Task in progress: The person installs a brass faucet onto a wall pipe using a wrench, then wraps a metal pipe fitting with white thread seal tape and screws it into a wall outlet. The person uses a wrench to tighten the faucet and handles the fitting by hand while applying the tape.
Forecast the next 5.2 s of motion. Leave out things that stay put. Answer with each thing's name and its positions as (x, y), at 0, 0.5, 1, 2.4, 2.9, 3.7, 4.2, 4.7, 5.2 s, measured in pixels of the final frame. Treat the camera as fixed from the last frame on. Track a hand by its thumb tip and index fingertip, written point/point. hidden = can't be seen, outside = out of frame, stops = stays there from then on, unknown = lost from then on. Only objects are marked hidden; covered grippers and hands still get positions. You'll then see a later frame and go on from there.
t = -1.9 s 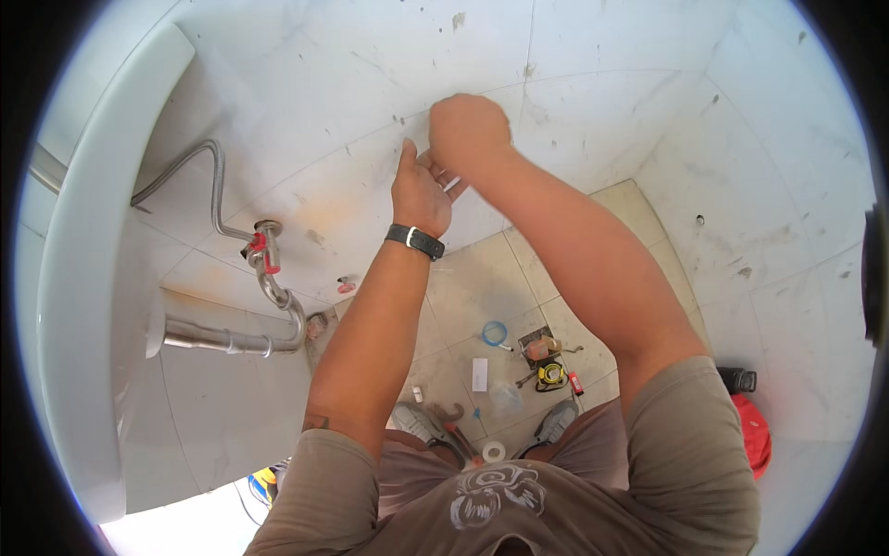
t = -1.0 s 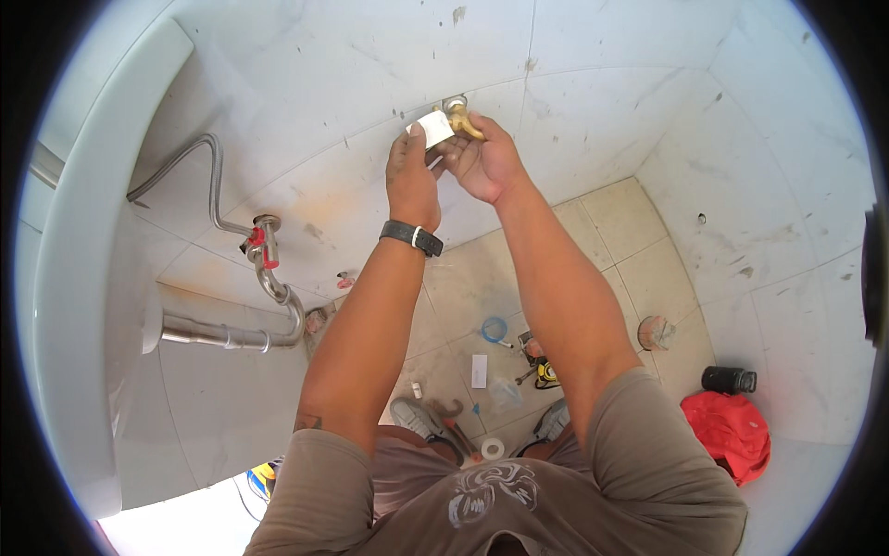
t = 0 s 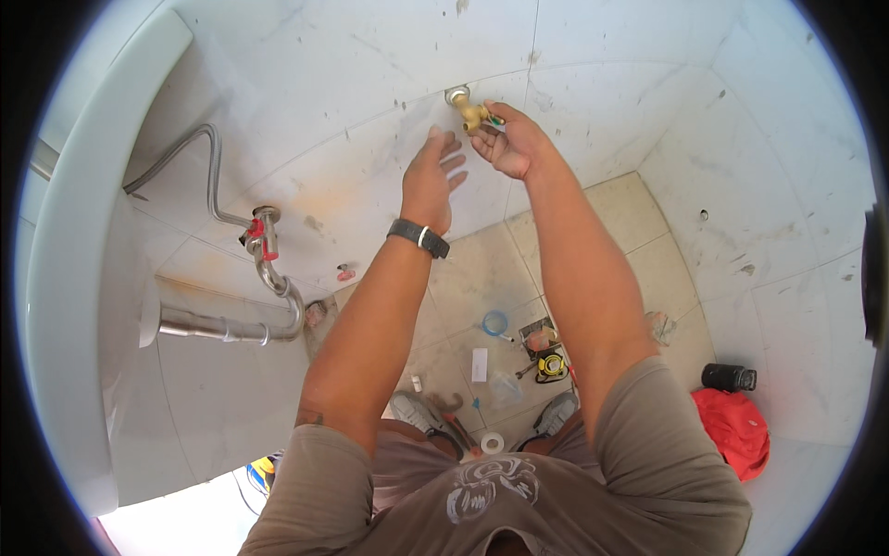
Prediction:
left hand: (427, 129)/(453, 139) (429, 112)/(475, 114) (417, 123)/(415, 132) (490, 116)/(472, 122) (446, 115)/(470, 111) (451, 110)/(474, 91) (462, 87)/(481, 91) (449, 102)/(459, 112) (454, 106)/(459, 112)
right hand: (477, 104)/(480, 116) (463, 127)/(470, 120) (465, 102)/(454, 119) (478, 85)/(458, 102) (465, 130)/(473, 108) (466, 115)/(482, 94) (458, 117)/(465, 113) (450, 116)/(457, 130) (459, 107)/(462, 118)

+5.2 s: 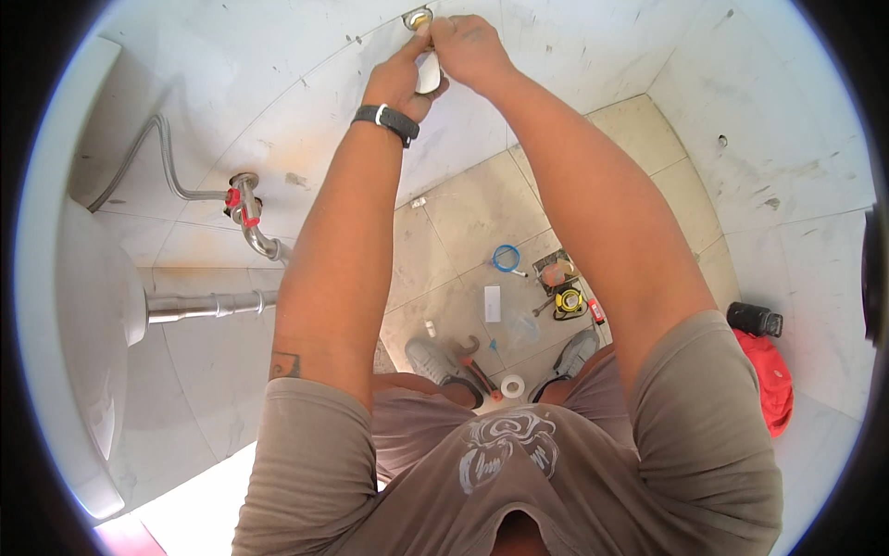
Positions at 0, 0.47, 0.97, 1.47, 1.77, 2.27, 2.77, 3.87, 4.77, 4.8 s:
wrench with orange and black handle: (476, 368) (476, 368) (469, 356) (464, 337) (555, 134) outside outside (488, 3) stops
left hand: (421, 32)/(431, 38) (426, 11)/(435, 25) (416, 19)/(424, 41) (429, 26)/(432, 51) (434, 34)/(431, 58) (413, 36)/(402, 34) (404, 37)/(393, 38) (410, 35)/(401, 33) stops
right hand: (428, 32)/(435, 44) (445, 155)/(447, 161) (470, 371)/(469, 372) (460, 343)/(463, 335) (550, 148)/(553, 134) outside outside (527, 12)/(530, 2) stops

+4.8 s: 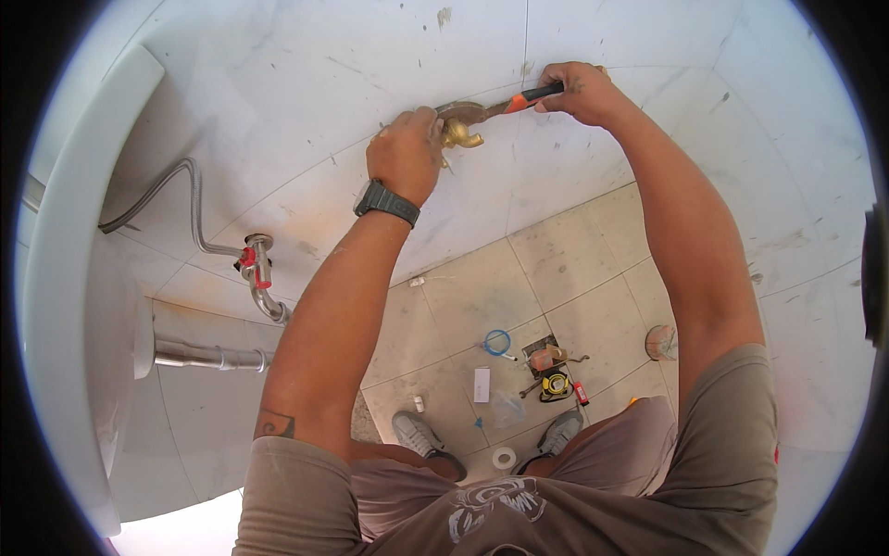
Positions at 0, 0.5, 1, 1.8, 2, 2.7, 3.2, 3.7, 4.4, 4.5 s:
brass faucet with green and white tag: (458, 133) (457, 134) (455, 134) (453, 132) (453, 132) (452, 128) (453, 125) (447, 127) stops
wrench with orange and black handle: (514, 103) (506, 129) (506, 129) (490, 145) (483, 151) (454, 164) (436, 169) (419, 170) (398, 175) (397, 175)
left hand: (439, 123)/(429, 122) (431, 132)/(432, 115) (432, 148)/(433, 113) (441, 153)/(430, 120) (440, 155)/(424, 126) (438, 152)/(421, 111) (425, 150)/(426, 102) (421, 148)/(428, 102) (414, 141)/(432, 96) (412, 142)/(432, 98)
right hand: (539, 109)/(548, 100) (519, 143)/(530, 140) (530, 142)/(546, 125) (504, 166)/(520, 159) (493, 175)/(509, 170) (449, 194)/(468, 191) (422, 200)/(438, 203) (403, 209)/(417, 205) (381, 211)/(388, 212) (380, 212)/(386, 214)

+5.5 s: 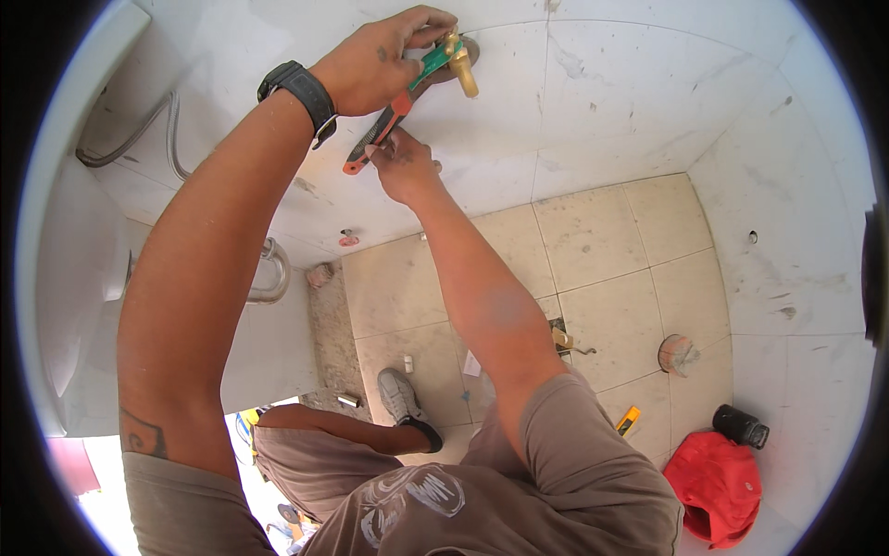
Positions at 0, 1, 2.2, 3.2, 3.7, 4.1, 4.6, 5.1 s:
wrench with orange and black handle: (399, 107) (397, 106) (396, 109) (410, 179) (454, 171) (527, 59) (465, 22) (422, 32)
left hand: (403, 63)/(446, 23) (411, 65)/(449, 21) (409, 65)/(449, 20) (420, 154)/(397, 144) (379, 3)/(385, 28) (385, 4)/(391, 24) (383, 208)/(382, 213) (421, 360)/(416, 323)
right hand: (370, 151)/(380, 146) (358, 163)/(381, 144) (347, 168)/(382, 145) (414, 203)/(425, 190) (440, 187)/(448, 175) (490, 56)/(496, 44) (472, 57)/(466, 30) (477, 59)/(482, 38)

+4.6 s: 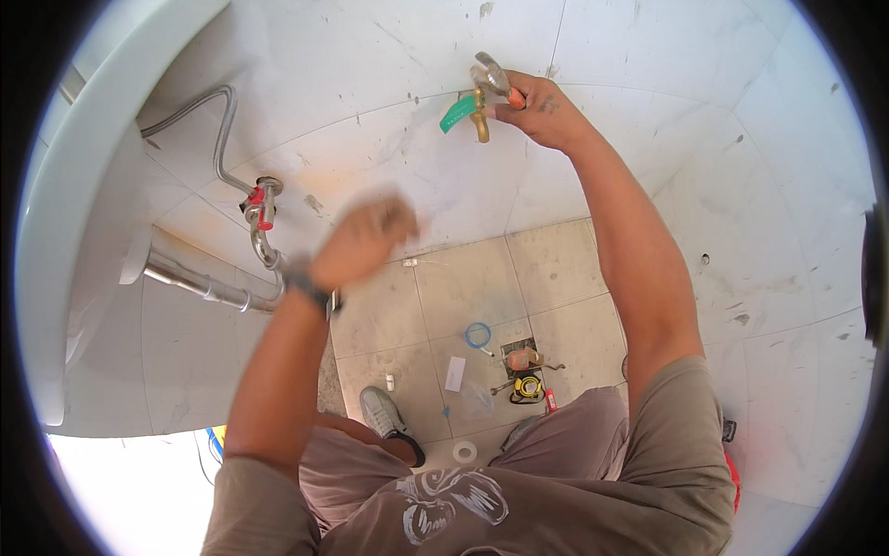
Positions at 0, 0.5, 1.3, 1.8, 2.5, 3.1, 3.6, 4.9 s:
wrench with orange and black handle: (511, 95) (470, 91) (401, 445) outside (267, 523) (303, 522) (288, 532) hidden
left hand: (407, 227)/(401, 232) (421, 367)/(413, 336) (420, 388)/(431, 379) (363, 501)/(351, 443) (285, 489)/(287, 488) (324, 525)/(313, 514) (292, 484)/(283, 477) (441, 105)/(424, 105)
right hand: (486, 109)/(481, 85) (488, 110)/(491, 92) (414, 368)/(416, 365) (314, 480)/(293, 443) (336, 510)/(311, 477) (439, 443)/(443, 412) (464, 433)/(476, 403) (467, 401)/(472, 375)

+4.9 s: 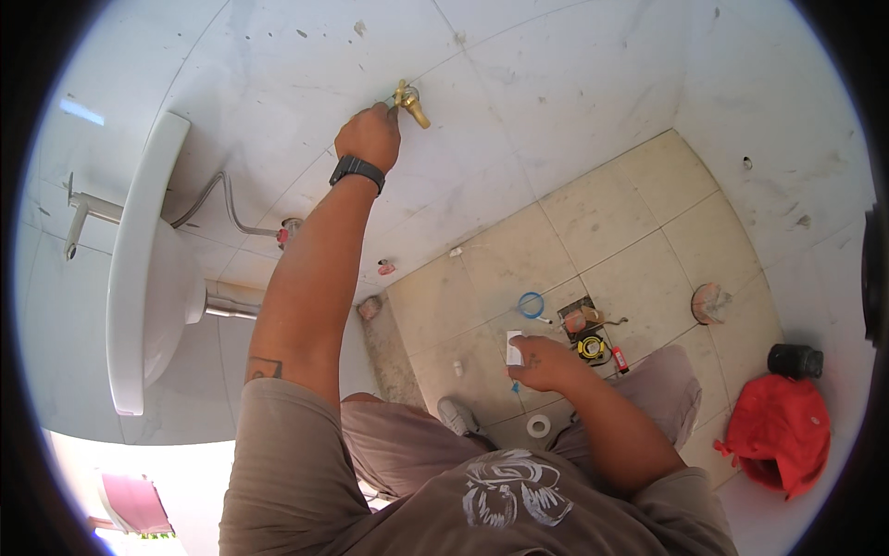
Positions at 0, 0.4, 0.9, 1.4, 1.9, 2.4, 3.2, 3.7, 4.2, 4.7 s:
small white cardboard box: (514, 347) (514, 347) (514, 347) (514, 347) (514, 347) (514, 347) (514, 338) (496, 319) (421, 345) (430, 367)
left hand: (395, 111)/(385, 117) (431, 180)/(423, 187) (441, 382)/(434, 360) (444, 380)/(436, 360) (444, 374)/(437, 356) (445, 375)/(437, 359) (450, 391)/(443, 370) (455, 370)/(443, 346) (429, 349)/(429, 327) (434, 371)/(424, 348)
right hand: (509, 371)/(516, 344) (517, 364)/(524, 342) (527, 358)/(541, 337) (610, 337)/(622, 334) (572, 354)/(580, 345) (568, 348)/(579, 339) (503, 353)/(529, 327) (504, 330)/(512, 323) (453, 360)/(465, 322) (440, 361)/(450, 333)

